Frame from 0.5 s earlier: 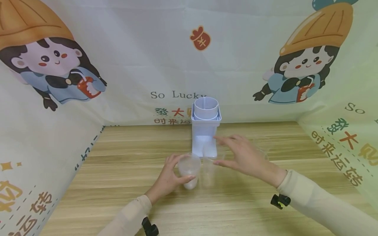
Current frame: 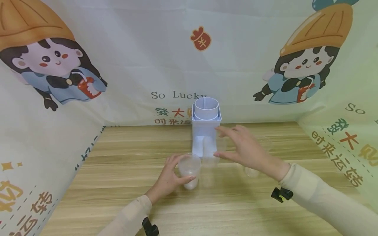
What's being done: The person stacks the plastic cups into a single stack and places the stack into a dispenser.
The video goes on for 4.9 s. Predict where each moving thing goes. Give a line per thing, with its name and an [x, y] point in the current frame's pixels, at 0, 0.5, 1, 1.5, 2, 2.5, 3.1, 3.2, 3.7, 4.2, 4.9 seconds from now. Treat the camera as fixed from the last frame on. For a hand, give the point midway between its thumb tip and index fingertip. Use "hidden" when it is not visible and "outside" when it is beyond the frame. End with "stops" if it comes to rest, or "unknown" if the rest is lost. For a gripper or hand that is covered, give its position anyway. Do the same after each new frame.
clear plastic cup: [211, 150] [209, 141] [201, 142] [193, 148] [190, 154] [188, 157] [189, 161] [189, 162] [190, 165] stops
right hand: [209, 140] [207, 133] [199, 134] [190, 138] [186, 144] [183, 147] [186, 152] [186, 152] [185, 155] [185, 158] [192, 156]

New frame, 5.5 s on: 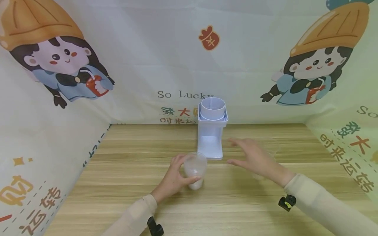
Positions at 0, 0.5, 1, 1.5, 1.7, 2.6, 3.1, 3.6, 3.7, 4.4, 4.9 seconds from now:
clear plastic cup: [267, 147] [267, 147] [267, 147] [267, 147] [266, 145] [258, 144] [252, 143] [249, 144] [248, 144] [241, 150] [237, 154]
right hand: [220, 148] [242, 135] [254, 135] [257, 139] [257, 140] [250, 133] [243, 132] [239, 134] [238, 135] [233, 141] [227, 146]

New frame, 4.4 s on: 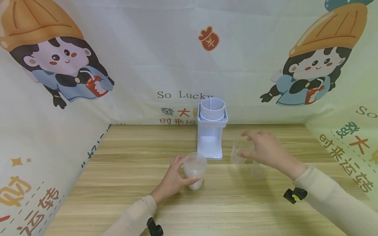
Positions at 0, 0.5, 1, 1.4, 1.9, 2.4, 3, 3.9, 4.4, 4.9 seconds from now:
clear plastic cup: [241, 149] [237, 154] [233, 156] [229, 158] [224, 155] [221, 147] [209, 143] [198, 153] [196, 159] [196, 165]
right hand: [232, 141] [227, 146] [222, 149] [219, 149] [215, 145] [214, 139] [204, 133] [191, 141] [188, 149] [187, 154]

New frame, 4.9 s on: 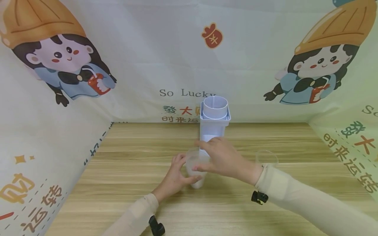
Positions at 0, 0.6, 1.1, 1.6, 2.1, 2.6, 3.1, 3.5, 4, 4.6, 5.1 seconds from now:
clear plastic cup: [266, 161] [266, 161] [266, 161] [266, 161] [266, 161] [266, 161] [265, 164] [262, 163] [254, 167] [244, 170] [232, 169]
right hand: [190, 153] [190, 155] [196, 154] [214, 149] [235, 147] [246, 148] [252, 153] [250, 153] [241, 156] [230, 158] [221, 158]

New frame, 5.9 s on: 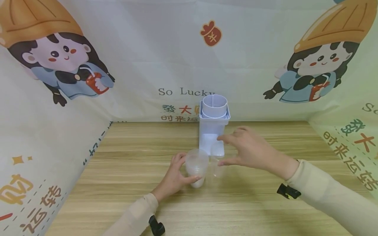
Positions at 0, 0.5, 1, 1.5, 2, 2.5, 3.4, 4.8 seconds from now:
stack of translucent plastic cups: [197, 168] [197, 168] [197, 168] [197, 168] [197, 168] [197, 168] [197, 168] [199, 159]
clear plastic cup: [221, 160] [219, 148] [215, 138] [203, 142] [198, 150] [197, 156] [197, 164] hidden
left hand: [193, 163] [194, 163] [194, 163] [193, 163] [194, 163] [194, 164] [194, 164] [192, 154]
right hand: [212, 150] [213, 139] [208, 131] [195, 133] [190, 140] [189, 146] [189, 155] [196, 146]

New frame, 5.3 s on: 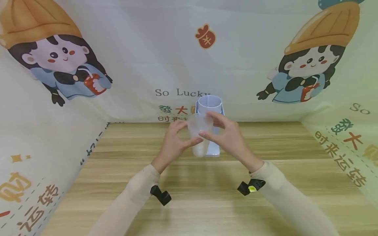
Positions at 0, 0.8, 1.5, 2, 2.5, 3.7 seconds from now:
stack of translucent plastic cups: [200, 134] [206, 110] [211, 89] [212, 80] [210, 91] [210, 102]
left hand: [194, 131] [199, 108] [203, 84] [205, 77] [203, 86] [202, 100]
right hand: [198, 123] [204, 99] [210, 75] [210, 68] [208, 79] [208, 92]

